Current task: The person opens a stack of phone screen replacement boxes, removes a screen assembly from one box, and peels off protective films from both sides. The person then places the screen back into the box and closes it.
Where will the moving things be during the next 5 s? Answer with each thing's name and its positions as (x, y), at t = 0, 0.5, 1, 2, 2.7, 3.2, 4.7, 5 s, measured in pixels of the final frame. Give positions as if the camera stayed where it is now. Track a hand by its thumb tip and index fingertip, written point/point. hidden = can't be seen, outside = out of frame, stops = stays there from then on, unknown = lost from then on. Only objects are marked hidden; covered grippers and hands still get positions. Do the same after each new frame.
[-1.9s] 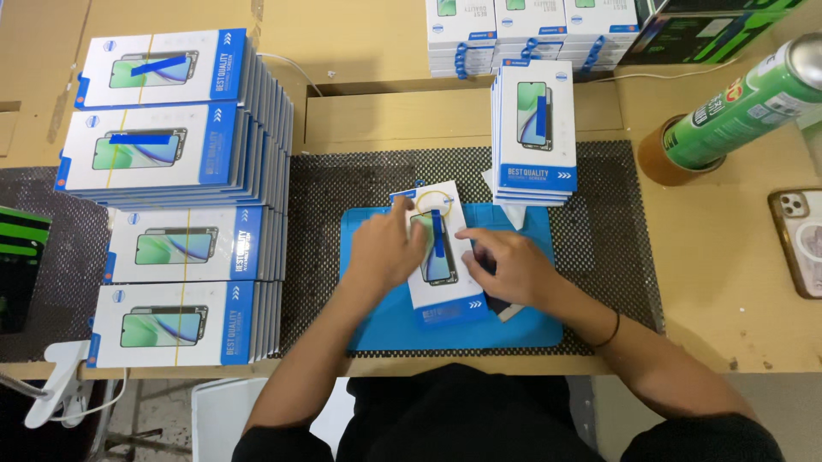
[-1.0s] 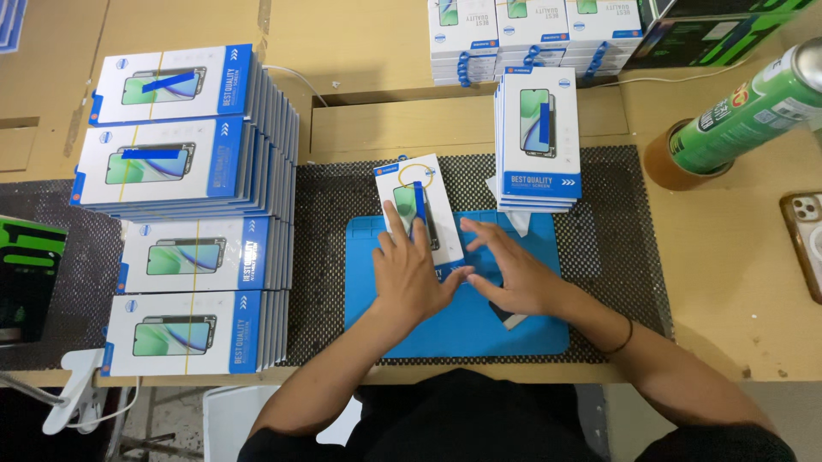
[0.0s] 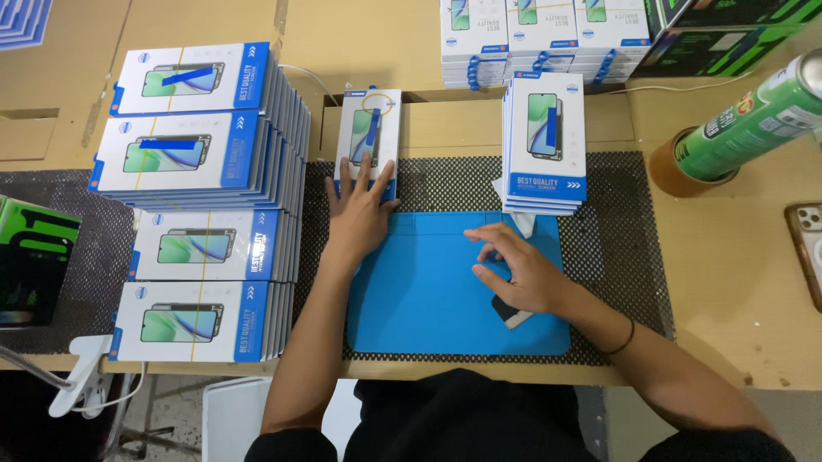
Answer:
white and blue screen box with blue tape: (547, 135) (547, 135) (546, 140) (463, 242) (460, 239) (458, 245) stops
black insert card with white label: hidden hidden hidden hidden (459, 242) (457, 243) (355, 262) (355, 262)
left hand: (398, 209)/(389, 166) (401, 205)/(393, 166) (439, 229)/(427, 191) (444, 222)/(436, 211) (428, 231)/(429, 215) (428, 216)/(431, 207) (439, 315)/(409, 288) (442, 234)/(427, 245)
right hand: (481, 272)/(467, 242) (480, 271)/(466, 252) (532, 212)/(536, 176) (461, 323)/(454, 289) (448, 218)/(461, 184) (456, 233)/(464, 199) (460, 213)/(467, 190) (491, 217)/(489, 175)

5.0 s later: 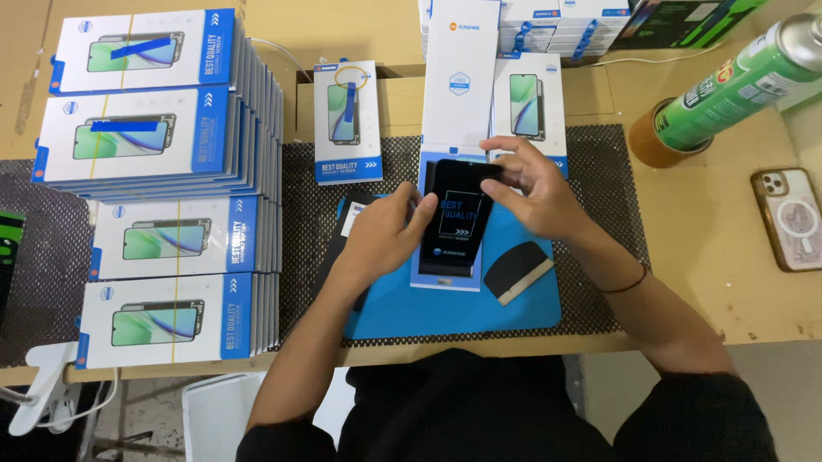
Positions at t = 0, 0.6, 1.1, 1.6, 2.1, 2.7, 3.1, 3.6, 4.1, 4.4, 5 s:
black phone screen with protective film: (459, 213) (515, 203) (416, 137) (427, 129) (418, 124) (474, 157) (465, 186) (478, 216) (477, 225) (475, 233) (468, 233)
left hand: (442, 212)/(424, 225) (507, 285)/(504, 228) (453, 209)/(412, 167) (449, 222)/(409, 156) (441, 203)/(392, 145) (438, 207)/(440, 167) (397, 188)/(420, 168) (429, 201)/(454, 195) (422, 195)/(451, 193) (420, 197)/(449, 199) (417, 195)/(448, 199)
right hand: (489, 193)/(486, 150) (544, 156)/(549, 151) (541, 237)/(544, 236) (577, 193)/(562, 190) (501, 270)/(507, 263) (592, 193)/(576, 163) (547, 180)/(538, 164) (542, 182)/(546, 185) (553, 175)/(552, 192) (554, 192)/(549, 202) (545, 203)/(539, 209)

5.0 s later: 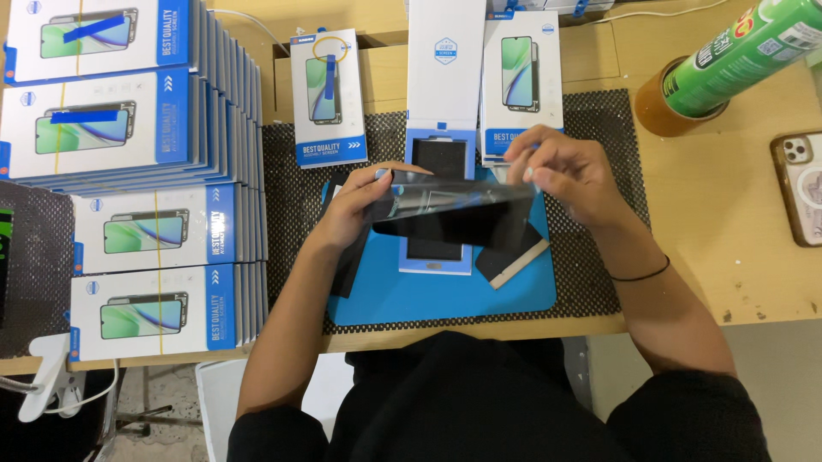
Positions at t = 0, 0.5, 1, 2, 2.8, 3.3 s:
black phone screen with protective film: (452, 218) (446, 164) (458, 147) (443, 113) (468, 130) (518, 134)
left hand: (395, 179)/(430, 181) (391, 165)/(419, 149) (402, 185)/(423, 143) (424, 196)/(405, 128) (439, 208)/(427, 143) (428, 176)/(422, 143)
right hand: (535, 182)/(530, 188) (549, 154)/(544, 148) (537, 136)/(536, 123) (562, 144)/(563, 147) (547, 142)/(530, 113) (577, 126)/(561, 113)

